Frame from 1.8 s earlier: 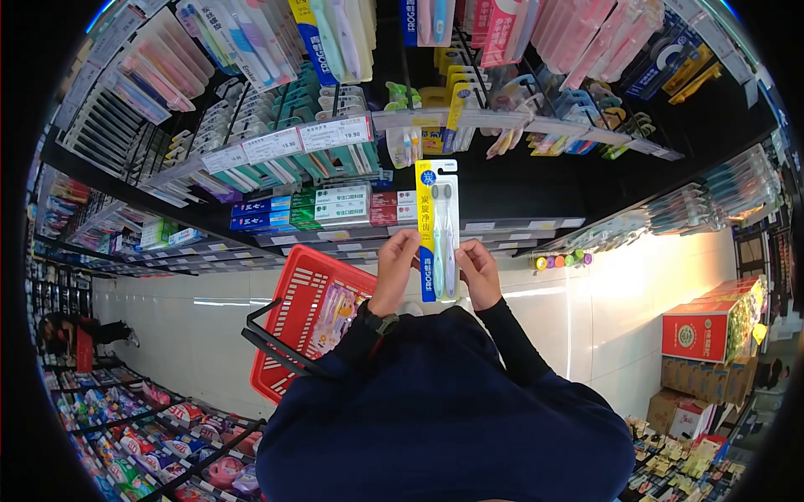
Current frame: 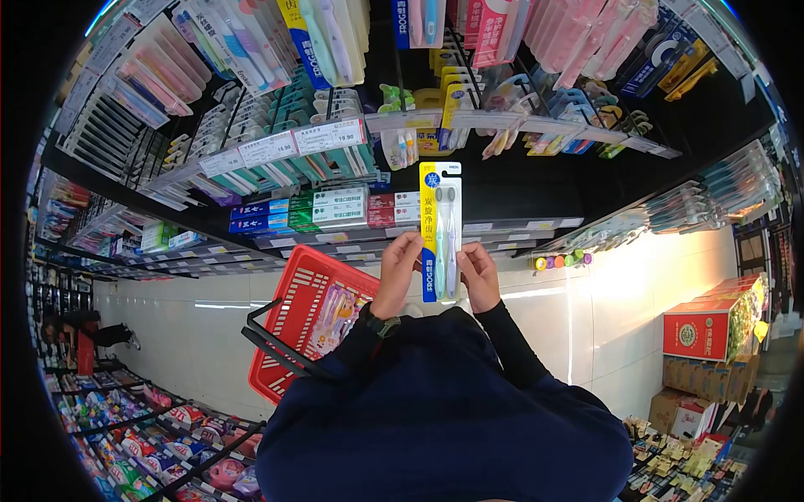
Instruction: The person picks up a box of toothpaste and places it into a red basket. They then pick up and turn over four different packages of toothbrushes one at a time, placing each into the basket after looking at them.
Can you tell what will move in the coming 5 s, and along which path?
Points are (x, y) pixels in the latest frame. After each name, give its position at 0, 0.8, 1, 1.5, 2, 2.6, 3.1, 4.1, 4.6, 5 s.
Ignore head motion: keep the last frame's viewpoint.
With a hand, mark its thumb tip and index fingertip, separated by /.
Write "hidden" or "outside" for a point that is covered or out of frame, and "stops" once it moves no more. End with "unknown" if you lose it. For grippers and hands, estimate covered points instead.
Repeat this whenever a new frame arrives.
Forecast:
yellow and blue toothbrush twin pack: (440, 232) (438, 233) (438, 233) (439, 235) (440, 236) (447, 227) (447, 219) stops
right hand: (459, 254)/(457, 255) (457, 255)/(457, 257) (457, 254)/(457, 257) (458, 254)/(457, 257) (459, 254)/(459, 258) (465, 250)/(464, 250) (467, 243)/(465, 243) stops

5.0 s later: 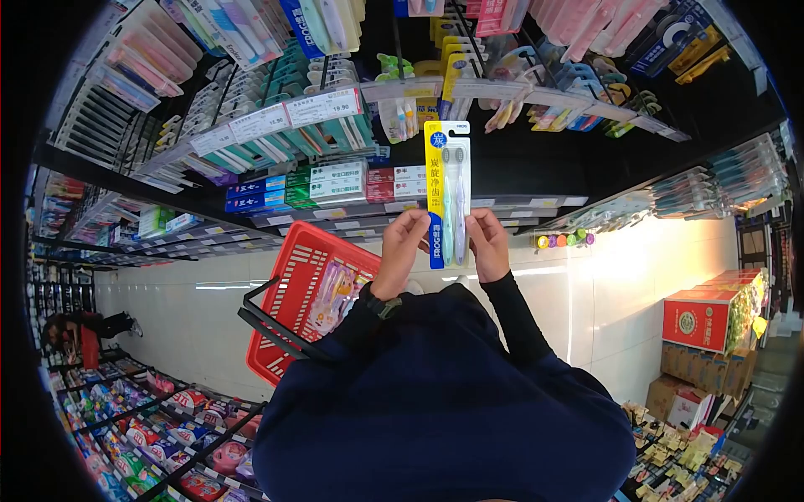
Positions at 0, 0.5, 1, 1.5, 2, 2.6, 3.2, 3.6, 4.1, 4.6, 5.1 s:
left hand: (427, 218)/(435, 220) (424, 217)/(432, 219) (424, 218)/(433, 220) (422, 217)/(430, 220) (423, 217)/(431, 219) (424, 218)/(430, 220) (425, 221)/(432, 222) (425, 222)/(432, 224) (441, 234)/(439, 206) (417, 217)/(432, 212) (417, 214)/(419, 205)
right hand: (468, 218)/(465, 218) (466, 219)/(463, 219) (465, 218)/(463, 218) (463, 222)/(460, 222) (463, 221)/(461, 221) (464, 219)/(457, 216) (463, 221)/(456, 218) (464, 222)/(457, 219) (456, 228)/(458, 221) (447, 235)/(448, 232) (454, 227)/(455, 228)

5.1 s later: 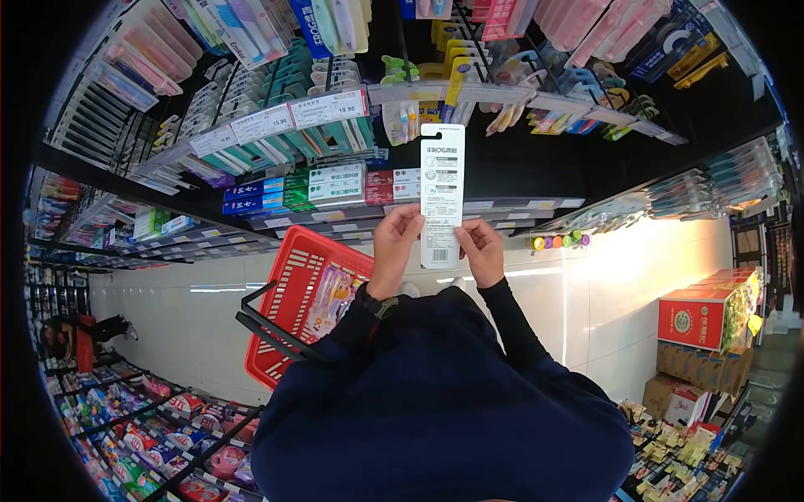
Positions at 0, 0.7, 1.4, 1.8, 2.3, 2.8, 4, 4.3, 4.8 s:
yellow and blue toothbrush twin pack: (441, 197) (444, 195) (441, 196) (443, 196) (445, 194) (449, 195) (442, 211) (429, 216) (443, 198)
red shopping basket: (306, 304) (307, 304) (310, 305) (312, 306) (312, 306) (318, 309) (319, 347) (296, 342) (314, 318)
left hand: (421, 217)/(423, 208) (421, 217)/(426, 212) (419, 219)/(424, 216) (422, 219)/(426, 216) (424, 218)/(429, 214) (426, 221)/(431, 213) (422, 243)/(426, 233) (407, 246)/(411, 236) (424, 222)/(426, 214)
right hand: (457, 230)/(457, 231) (460, 229)/(460, 230) (460, 228)/(459, 229) (461, 230)/(460, 230) (464, 228)/(462, 228) (468, 228)/(465, 227) (464, 242)/(462, 242) (449, 249)/(448, 249) (463, 230)/(461, 231)

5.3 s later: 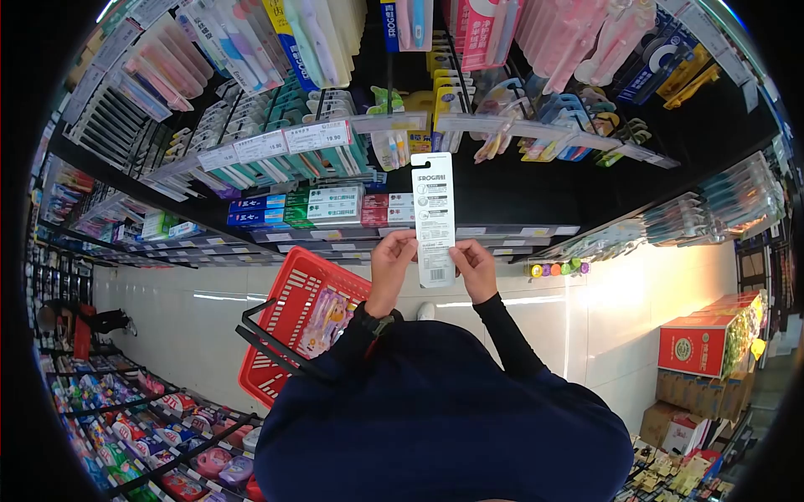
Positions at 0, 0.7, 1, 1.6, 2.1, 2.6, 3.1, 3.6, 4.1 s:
yellow and blue toothbrush twin pack: (433, 220) (436, 219) (422, 219) (432, 231) (437, 235) (448, 244) (333, 338) (331, 317) (281, 317)
left hand: (415, 242)/(418, 235) (427, 247)/(427, 231) (429, 243)/(434, 226) (416, 235)/(437, 239) (425, 240)/(435, 246) (424, 245)/(421, 234) (478, 297)/(482, 293) (481, 303)/(484, 300) (453, 282)/(455, 281)
right hand: (453, 249)/(451, 251) (452, 257)/(455, 249) (433, 272)/(435, 261) (450, 254)/(449, 250) (454, 253)/(452, 253) (456, 248)/(453, 239) (342, 324)/(329, 311) (339, 333)/(328, 321) (338, 324)/(329, 315)

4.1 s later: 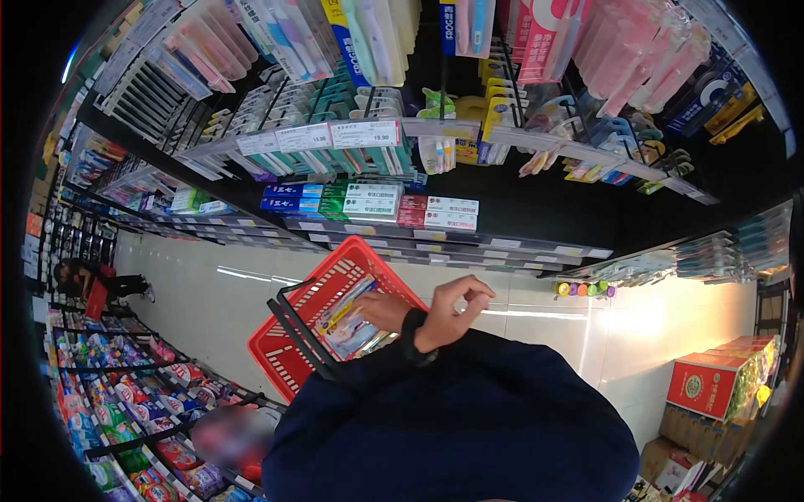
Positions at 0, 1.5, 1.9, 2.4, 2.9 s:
teal and white toothbrush twin pack: hidden (372, 182) (367, 231) (397, 239) (402, 239)
red shopping basket: (337, 316) (226, 301) (244, 294) (265, 308) (270, 318)
left hand: (487, 299)/(489, 298) (316, 243)/(305, 206) (346, 248)/(347, 217) (373, 252)/(379, 234) (378, 253)/(383, 235)
right hand: (362, 322)/(354, 312) (385, 179)/(385, 175) (384, 231)/(381, 229) (419, 258)/(414, 256) (418, 265)/(413, 259)

